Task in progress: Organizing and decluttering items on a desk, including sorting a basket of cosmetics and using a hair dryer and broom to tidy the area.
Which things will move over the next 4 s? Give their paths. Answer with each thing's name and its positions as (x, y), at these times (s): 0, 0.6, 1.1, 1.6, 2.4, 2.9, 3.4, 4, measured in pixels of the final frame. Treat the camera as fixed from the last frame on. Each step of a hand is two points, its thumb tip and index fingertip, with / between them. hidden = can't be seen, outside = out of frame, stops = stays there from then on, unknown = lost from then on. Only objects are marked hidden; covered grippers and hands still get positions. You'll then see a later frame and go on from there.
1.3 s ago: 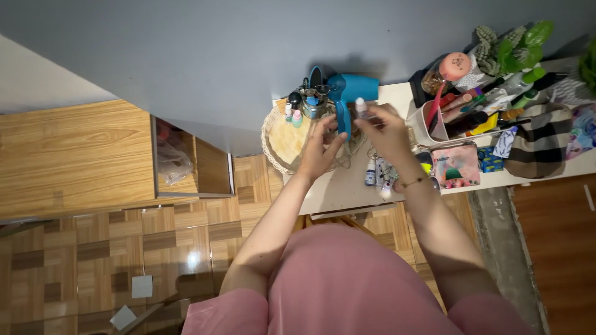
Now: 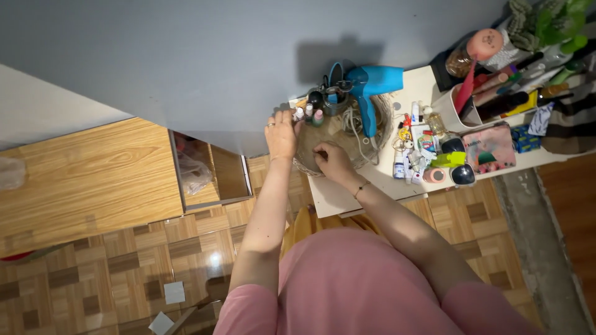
small dark blue bottle with white cap: (399, 167) (399, 167) (400, 158) (394, 158) (315, 133) (306, 126) stops
left hand: (302, 122)/(294, 111) (306, 129)/(290, 108) (375, 158)/(369, 161) (347, 162)/(349, 171) (314, 159)/(304, 144) (300, 157)/(288, 137) (335, 150)/(336, 132) (443, 176)/(439, 147)
right hand: (316, 154)/(316, 151) (345, 139)/(344, 134) (393, 160)/(402, 151) (386, 166)/(399, 151) (309, 140)/(315, 130) (303, 132)/(308, 124) (339, 128)/(345, 121) (442, 158)/(467, 140)

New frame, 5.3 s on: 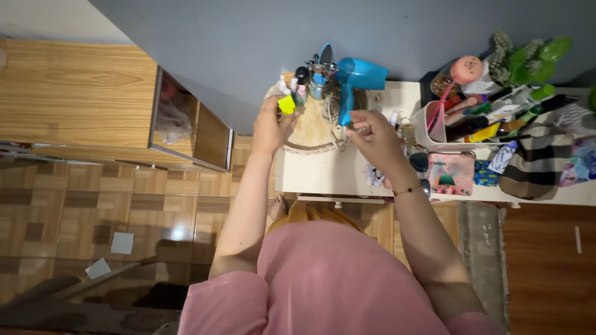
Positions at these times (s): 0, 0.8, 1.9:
neon yellow-green tube: (287, 105) (282, 97) (277, 93)
left hand: (297, 115)/(285, 100) (276, 104)/(279, 89) (371, 161)/(380, 146)
right hand: (347, 133)/(351, 114) (282, 128)/(282, 113) (387, 165)/(405, 152)

